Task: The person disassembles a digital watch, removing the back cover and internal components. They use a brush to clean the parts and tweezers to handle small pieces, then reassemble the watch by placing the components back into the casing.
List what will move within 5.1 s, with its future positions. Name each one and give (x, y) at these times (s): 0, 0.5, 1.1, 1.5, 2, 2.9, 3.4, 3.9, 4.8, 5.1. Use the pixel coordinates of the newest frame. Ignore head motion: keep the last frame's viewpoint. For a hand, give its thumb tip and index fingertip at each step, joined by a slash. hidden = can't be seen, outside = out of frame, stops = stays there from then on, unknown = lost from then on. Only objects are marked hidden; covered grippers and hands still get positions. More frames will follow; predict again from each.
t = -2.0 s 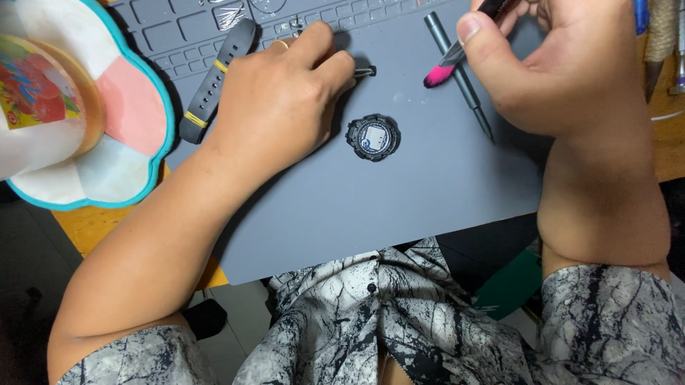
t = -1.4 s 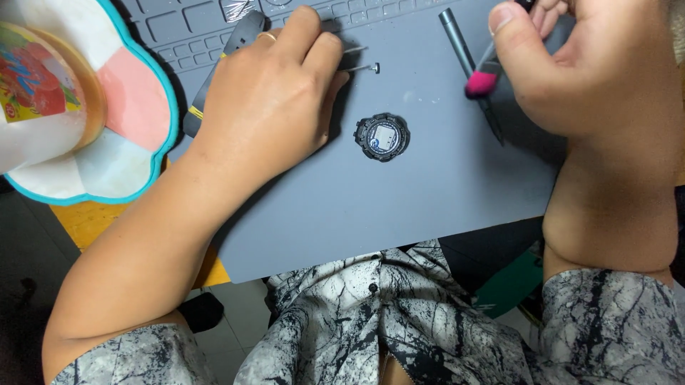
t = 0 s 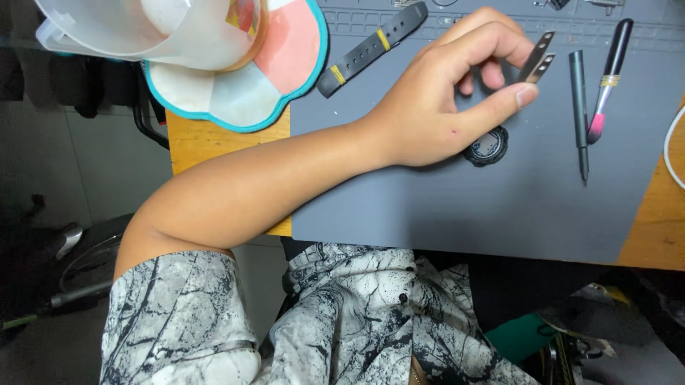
black digital watch case: (486, 145) (486, 145) (486, 145) (486, 145) (486, 145) (486, 145) (521, 131) (518, 91) (526, 96) (525, 87)
metal tweezers: (532, 67) (532, 71) (581, 107) (590, 95) (568, 86) (581, 85) (608, 93) (642, 104) (601, 121) (609, 123)
small black watch push button: (527, 90) (527, 90) (527, 90) (527, 90) (527, 90) (544, 81) (572, 88) (610, 98) (565, 117) (573, 119)
left hand: (526, 93)/(529, 76) (529, 96)/(522, 80) (571, 136)/(593, 99) (508, 195)/(468, 162) (462, 224)/(434, 194) (475, 199)/(536, 128) (535, 163)/(566, 95) (520, 122)/(541, 89) (531, 103)/(565, 67) (531, 90)/(564, 59)

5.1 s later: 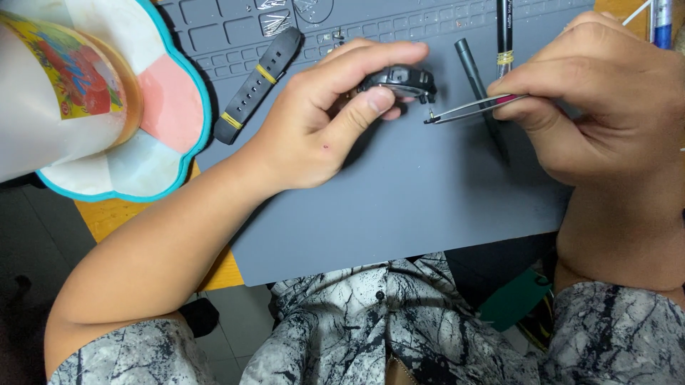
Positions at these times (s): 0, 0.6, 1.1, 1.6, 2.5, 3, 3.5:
black digital watch case: (398, 82) (382, 81) (365, 104) (372, 84) (392, 92) (396, 100) (399, 108)
metal tweezers: (488, 104) (489, 106) (473, 115) (475, 99) (487, 87) (472, 111) (477, 111)
small black watch push button: (429, 119) (431, 123) (414, 133) (419, 103) (434, 87) (417, 125) (425, 117)
left hand: (387, 93)/(416, 51) (376, 92)/(417, 56) (350, 71)/(399, 83) (327, 37)/(397, 41) (365, 65)/(410, 68) (366, 75)/(408, 87) (372, 80)/(410, 91)
right hand: (498, 108)/(491, 94) (496, 106)/(492, 95) (473, 112)/(470, 109) (468, 94)/(461, 101) (483, 89)/(476, 92) (467, 108)/(464, 112) (470, 108)/(464, 113)

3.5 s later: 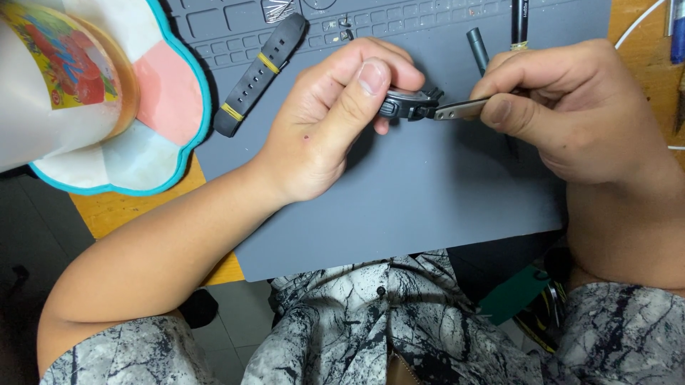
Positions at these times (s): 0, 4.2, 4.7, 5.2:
black digital watch case: (407, 104) (408, 147) stops
metal tweezers: (485, 107) outside (461, 69) (401, 8)
left hand: (378, 74)/(418, 86) (426, 149)/(429, 142) (411, 145)/(400, 125) (424, 154)/(393, 153)
right hand: (479, 104)/(471, 109) (643, 84)/(661, 46) (418, 79)/(439, 59) (384, 19)/(387, 15)

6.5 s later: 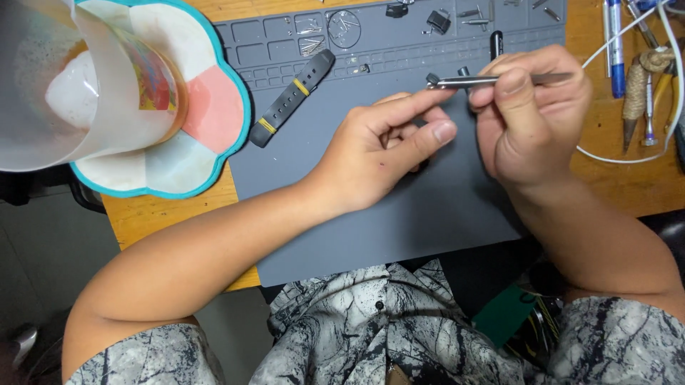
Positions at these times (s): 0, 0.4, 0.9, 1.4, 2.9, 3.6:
metal tweezers: (499, 80) (443, 113) (399, 74) (419, 108) (426, 144) (427, 148)
pink-tipped brush with black handle: (497, 48) (497, 48) (500, 82) (546, 61) (527, 118) (549, 117)
small black watch push button: (432, 79) (396, 97) (406, 59) (433, 98) (450, 146) (449, 152)
left hand: (444, 131)/(456, 98) (421, 116)/(438, 109) (400, 83)/(405, 97) (416, 112)/(417, 134) (428, 145)/(422, 149) (427, 140)/(426, 144)
right hand: (503, 73)/(499, 80) (453, 121)/(450, 122) (488, 70)/(507, 41) (555, 75)/(560, 56) (546, 111)/(529, 98) (575, 109)/(563, 96)

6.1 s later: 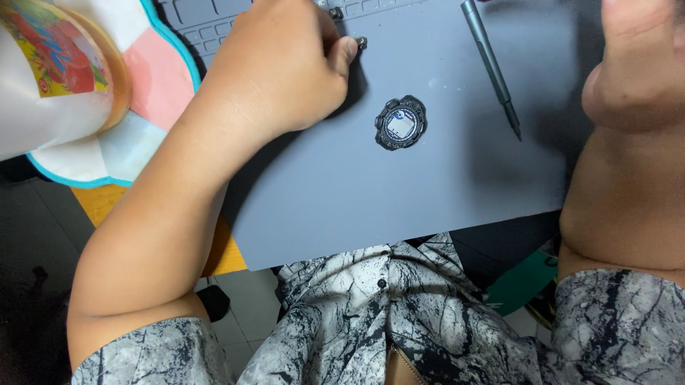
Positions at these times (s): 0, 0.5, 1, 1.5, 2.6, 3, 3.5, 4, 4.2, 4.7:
black digital watch case: (400, 123) (400, 123) (400, 123) (400, 123) (400, 123) (409, 116) (393, 100) (396, 103) (389, 105) (392, 115)
metal tweezers: (351, 45) (337, 47) (406, 53) (441, 25) (474, 13) (555, 20) (547, 55) (545, 48) (569, 36) (578, 34)
pink-tipped brush with black handle: hidden (577, 4) outside outside stops
small black watch push button: (362, 43) (350, 46) (350, 46) (350, 46) (393, 42) (445, 65) (421, 113) (428, 117) (443, 108) (450, 101)
left hand: (345, 46)/(317, 78) (324, 47)/(286, 74) (365, 5)/(401, 13) (415, 220)/(372, 227) (409, 152)/(411, 84) (405, 153)/(397, 53) (400, 142)/(391, 54) (362, 101)/(407, 89) (356, 91)/(395, 49) (365, 114)/(408, 56)

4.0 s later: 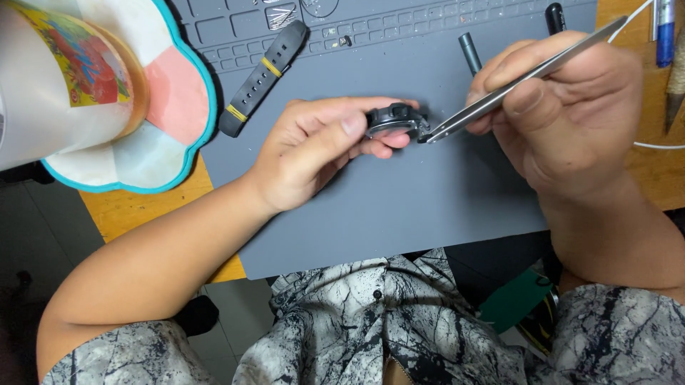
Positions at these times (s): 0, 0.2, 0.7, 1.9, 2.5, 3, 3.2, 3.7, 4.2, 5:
black digital watch case: (394, 122) (387, 124) (390, 133) (394, 123) (392, 123) (393, 115) (393, 115) (390, 115) (390, 112) (380, 128)
metal tweezers: (524, 81) (545, 72) (553, 70) (486, 74) (475, 69) (478, 66) (478, 66) (479, 68) (497, 86) (527, 75)
small black watch push button: (423, 137) (436, 129) (443, 124) (421, 135) (414, 127) (417, 123) (416, 123) (411, 122) hidden hidden
left hand: (364, 120)/(404, 110) (358, 111)/(393, 74) (366, 132)/(405, 81) (383, 141)/(384, 116) (387, 142)/(377, 122) (389, 143)/(372, 128) (392, 147)/(372, 134) (396, 150)/(369, 142) (393, 145)/(401, 138) (364, 121)/(371, 100)
right hand: (510, 94)/(487, 85) (532, 81)/(504, 77) (543, 74)/(516, 67) (483, 72)/(455, 89) (474, 65)/(453, 74) (479, 60)/(457, 72) (479, 60)/(457, 72) (479, 62)/(455, 75) (485, 83)/(458, 96) (516, 84)/(492, 63)

